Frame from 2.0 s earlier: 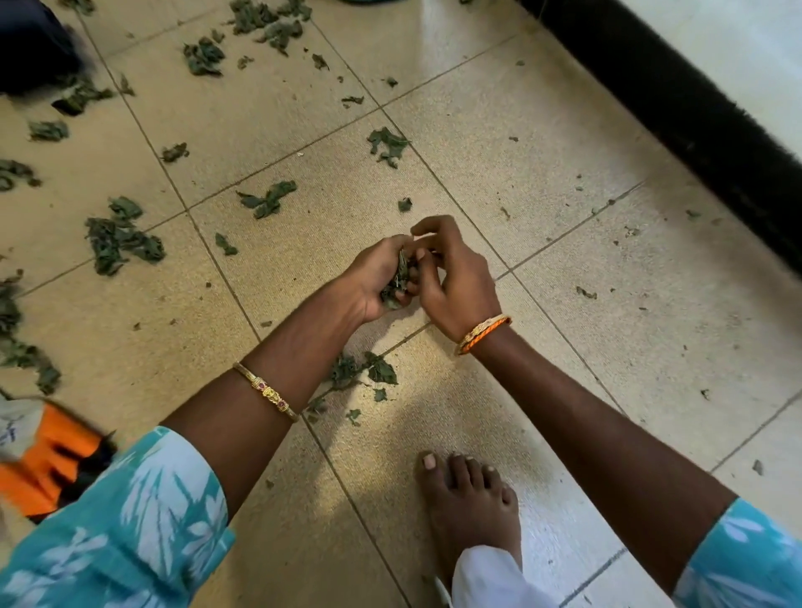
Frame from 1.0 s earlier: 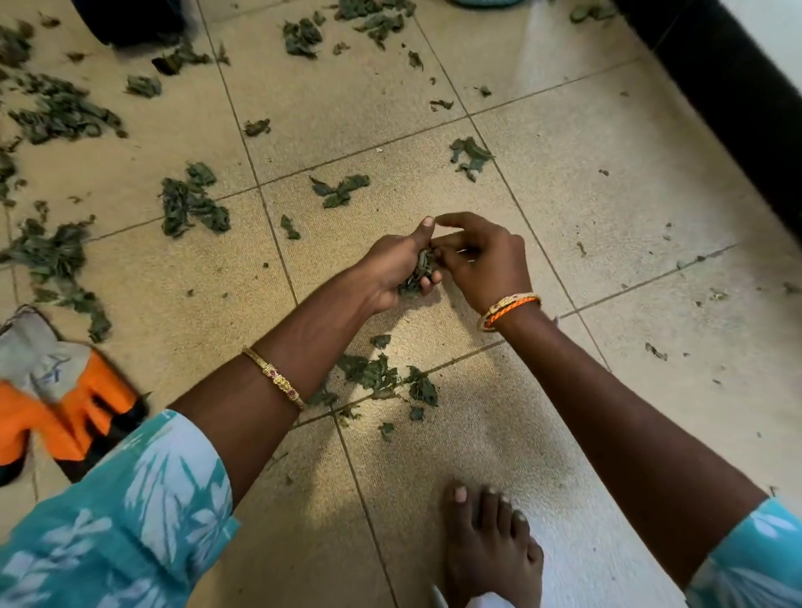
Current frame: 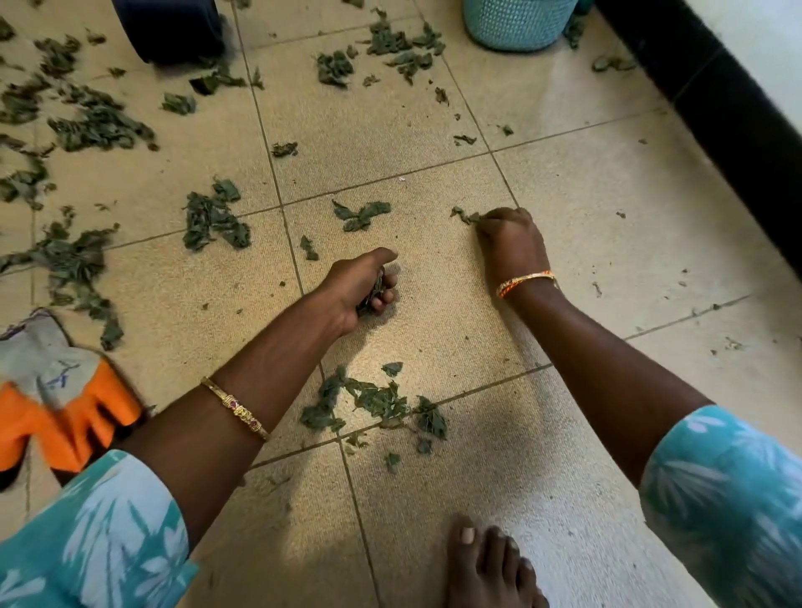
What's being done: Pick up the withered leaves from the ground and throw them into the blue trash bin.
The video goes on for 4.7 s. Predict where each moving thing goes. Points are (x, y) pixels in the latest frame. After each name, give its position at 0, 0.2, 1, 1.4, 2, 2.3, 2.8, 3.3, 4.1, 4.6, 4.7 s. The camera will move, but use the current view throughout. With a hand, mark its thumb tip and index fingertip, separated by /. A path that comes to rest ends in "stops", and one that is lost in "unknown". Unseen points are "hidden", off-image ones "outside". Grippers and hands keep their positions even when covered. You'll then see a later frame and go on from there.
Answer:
bunch of withered leaves: (372, 291) (384, 298) (317, 305) (276, 313) (304, 317) (270, 325) (223, 350) (272, 376) (248, 440) (304, 401) (312, 398)
small V-shaped leaf clump: (361, 214) (361, 214) (361, 214) (328, 235) hidden hidden hidden hidden hidden hidden hidden
left hand: (393, 256)/(391, 271) (399, 255)/(413, 276) (333, 262)/(325, 277) (278, 266)/(302, 284) (302, 277)/(321, 297) (277, 290)/(281, 304) (237, 319)/(236, 319) (287, 330)/(311, 347) (283, 384)/(268, 401) (324, 361)/(343, 377) (330, 353)/(341, 374)
right hand: (490, 229)/(481, 224) (461, 248)/(449, 239) (366, 235)/(399, 191) (342, 240)/(332, 233) (316, 311)/(297, 282) (302, 260)/(303, 244) (317, 325)/(305, 316) (311, 343)/(310, 313) (335, 436)/(319, 426) (334, 357)/(322, 346) (331, 380)/(315, 367)

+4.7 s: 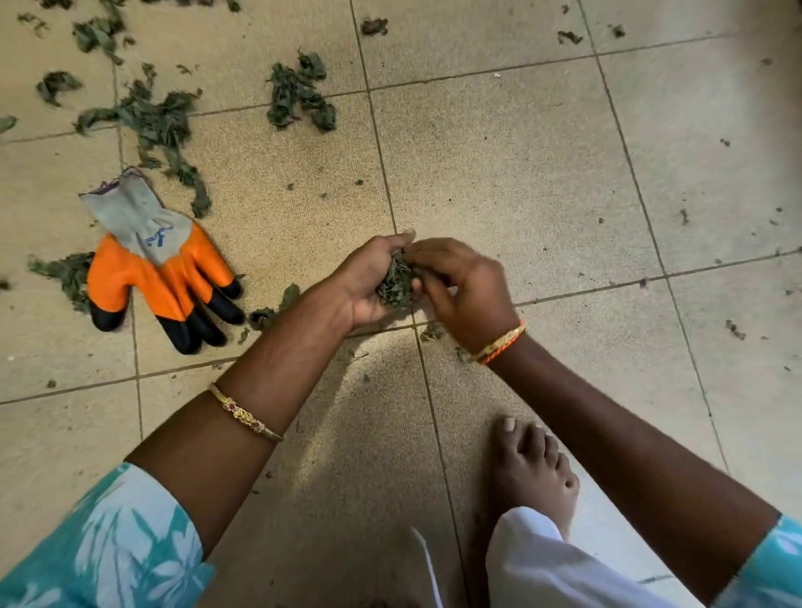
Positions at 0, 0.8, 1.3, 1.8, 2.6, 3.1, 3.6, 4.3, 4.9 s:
bunch of withered leaves: (397, 282) (391, 281) (405, 297) (457, 318) (399, 270) (360, 276) (286, 307) (184, 423) (195, 440)
loose cluster of withered leaves: (449, 297) (435, 299) (475, 281) (528, 257) hidden hidden hidden hidden hidden
small withered leaf clump: (274, 310) (274, 310) (274, 310) (274, 310) (274, 310) (274, 310) (274, 310) (274, 310) (339, 286)
left hand: (417, 243)/(430, 261) (412, 238)/(407, 253) (427, 256)/(422, 269) (484, 273)/(494, 303) (406, 246)/(414, 255) (367, 256)/(365, 264) (291, 276)/(290, 286) (175, 391)/(172, 408) (184, 414)/(193, 424)
right hand: (424, 263)/(409, 249) (416, 332)/(419, 300) (507, 378)/(487, 352) (524, 246)/(522, 225) (488, 286)/(485, 267) (461, 305)/(455, 302) (405, 298)/(375, 249) (266, 365)/(253, 317) (342, 320)/(299, 300)

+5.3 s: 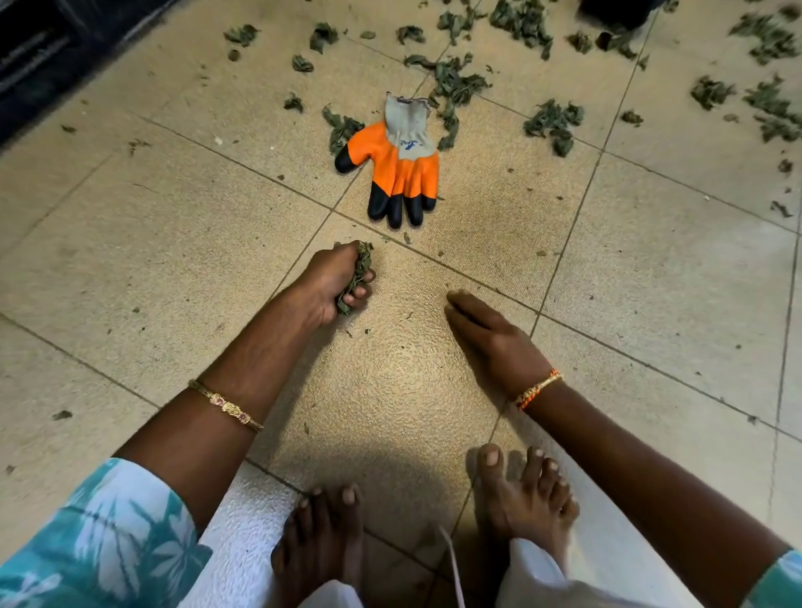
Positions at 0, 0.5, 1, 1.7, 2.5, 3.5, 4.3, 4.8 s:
bunch of withered leaves: (356, 276) (404, 300) (367, 280) (304, 263) (277, 165) (313, 142) (273, 165) (300, 167)
orange and grey gardening glove: (399, 160) (399, 160) (399, 160) (387, 91) (145, 173) stops
small withered leaf clump: (482, 246) (473, 225) hidden hidden hidden hidden hidden hidden
left hand: (360, 254)/(367, 265) (412, 268)/(419, 286) (369, 231)/(385, 251) (301, 228)/(307, 237) (274, 138)/(288, 147) (319, 104)/(336, 127) (284, 139)/(287, 147) (303, 118)/(327, 144)
right hand: (456, 330)/(448, 311) (479, 228)/(477, 211) (384, 253)/(364, 237) (392, 90)/(407, 79) (334, 142)/(340, 107) (326, 119)/(318, 104) (349, 169)/(338, 168) (312, 133)/(315, 108)

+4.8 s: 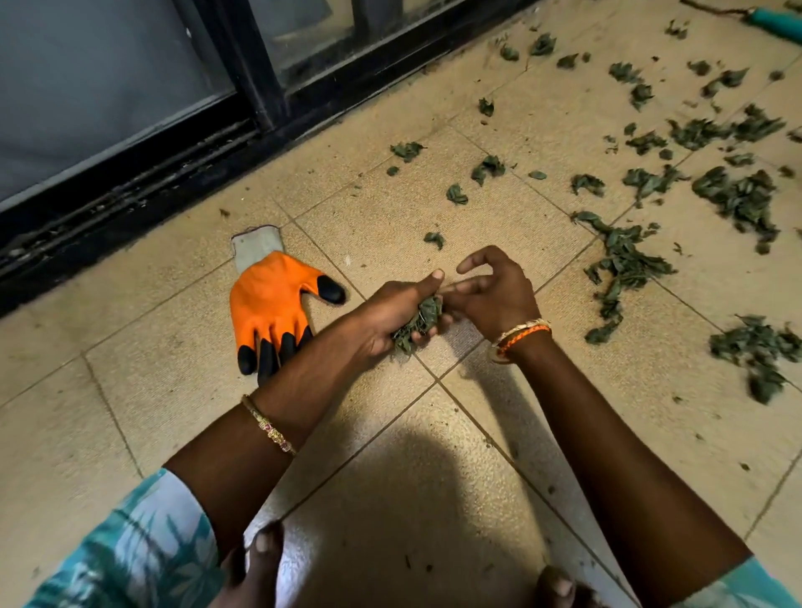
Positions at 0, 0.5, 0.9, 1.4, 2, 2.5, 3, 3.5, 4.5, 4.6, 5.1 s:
bunch of withered leaves: (419, 322) (362, 277) (373, 279) (375, 252) (385, 251) (397, 238) (388, 227) (385, 112) (360, 176) (358, 175) (391, 144)
left hand: (439, 274)/(456, 306) (377, 248)/(374, 260) (387, 241)/(394, 255) (390, 223)/(389, 233) (401, 220)/(410, 228) (411, 216)/(419, 218) (401, 191)/(401, 204) (405, 68)/(409, 97) (371, 154)/(378, 167) (370, 153)/(377, 165) (403, 126)/(419, 139)
right hand: (444, 295)/(456, 273) (438, 257)/(426, 244) (422, 250)/(420, 238) (447, 210)/(437, 184) (459, 207)/(454, 197) (467, 183)/(467, 168) (491, 180)/(479, 181) (423, 85)/(426, 72) (404, 176)/(391, 177) (405, 170)/(392, 171) (408, 110)/(425, 90)

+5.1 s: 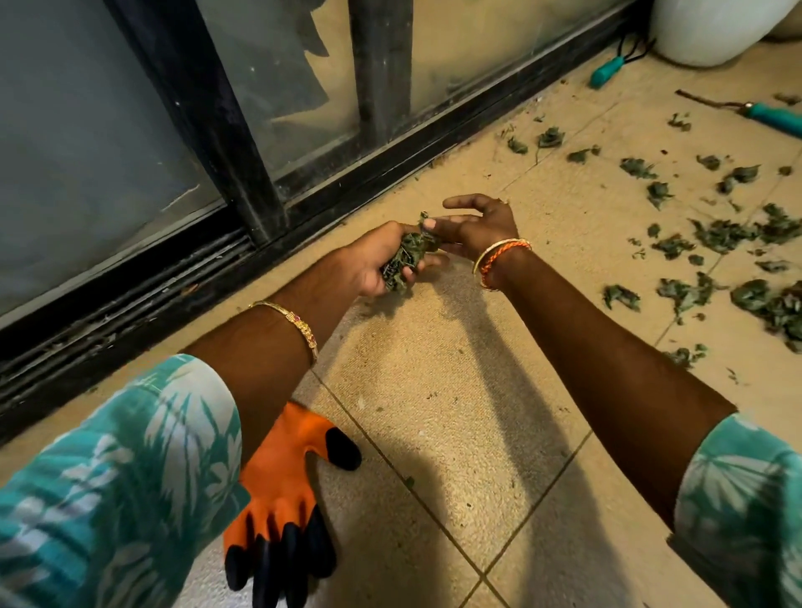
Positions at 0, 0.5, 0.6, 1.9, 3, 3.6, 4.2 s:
bunch of withered leaves: (406, 258) (418, 251) (415, 250) (493, 274) (540, 335) (549, 325) (555, 368)
left hand: (419, 239)/(437, 254) (430, 229)/(437, 240) (426, 229)/(434, 239) (529, 227)/(524, 257) (573, 295)/(567, 311) (569, 301)/(565, 313) (582, 334)/(589, 350)
right hand: (427, 227)/(444, 206) (491, 214)/(489, 199) (499, 223)/(503, 193) (535, 237)/(547, 219) (577, 300)/(589, 279) (594, 322)/(596, 294) (704, 327)/(701, 320)

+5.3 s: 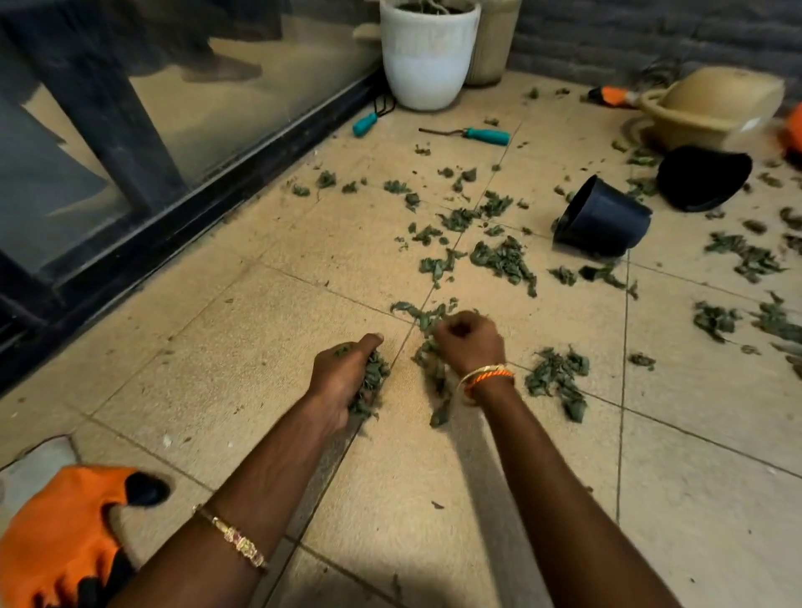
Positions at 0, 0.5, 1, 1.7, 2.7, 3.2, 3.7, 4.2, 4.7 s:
bunch of withered leaves: (367, 382) (353, 378) (360, 370) (362, 377) (365, 390) (353, 395) (365, 391) (359, 384) (135, 418)
large clump of withered leaves: (434, 357) (434, 357) (434, 357) (434, 357) (426, 363) (460, 377) (452, 383) (467, 340) hidden
left hand: (384, 335)/(380, 355) (371, 349)/(366, 359) (377, 345)/(386, 348) (375, 351)/(374, 354) (379, 362)/(378, 368) (368, 367)/(367, 373) (380, 365)/(379, 370) (376, 358)/(373, 364) (236, 297)/(147, 322)
right hand: (440, 325)/(440, 324) (416, 312)/(418, 304) (427, 286)/(427, 276) (444, 311)/(470, 312) (392, 378)/(423, 337) (445, 371)/(453, 347) (427, 381)/(441, 376) (476, 322)/(472, 335) (474, 199)/(509, 185)

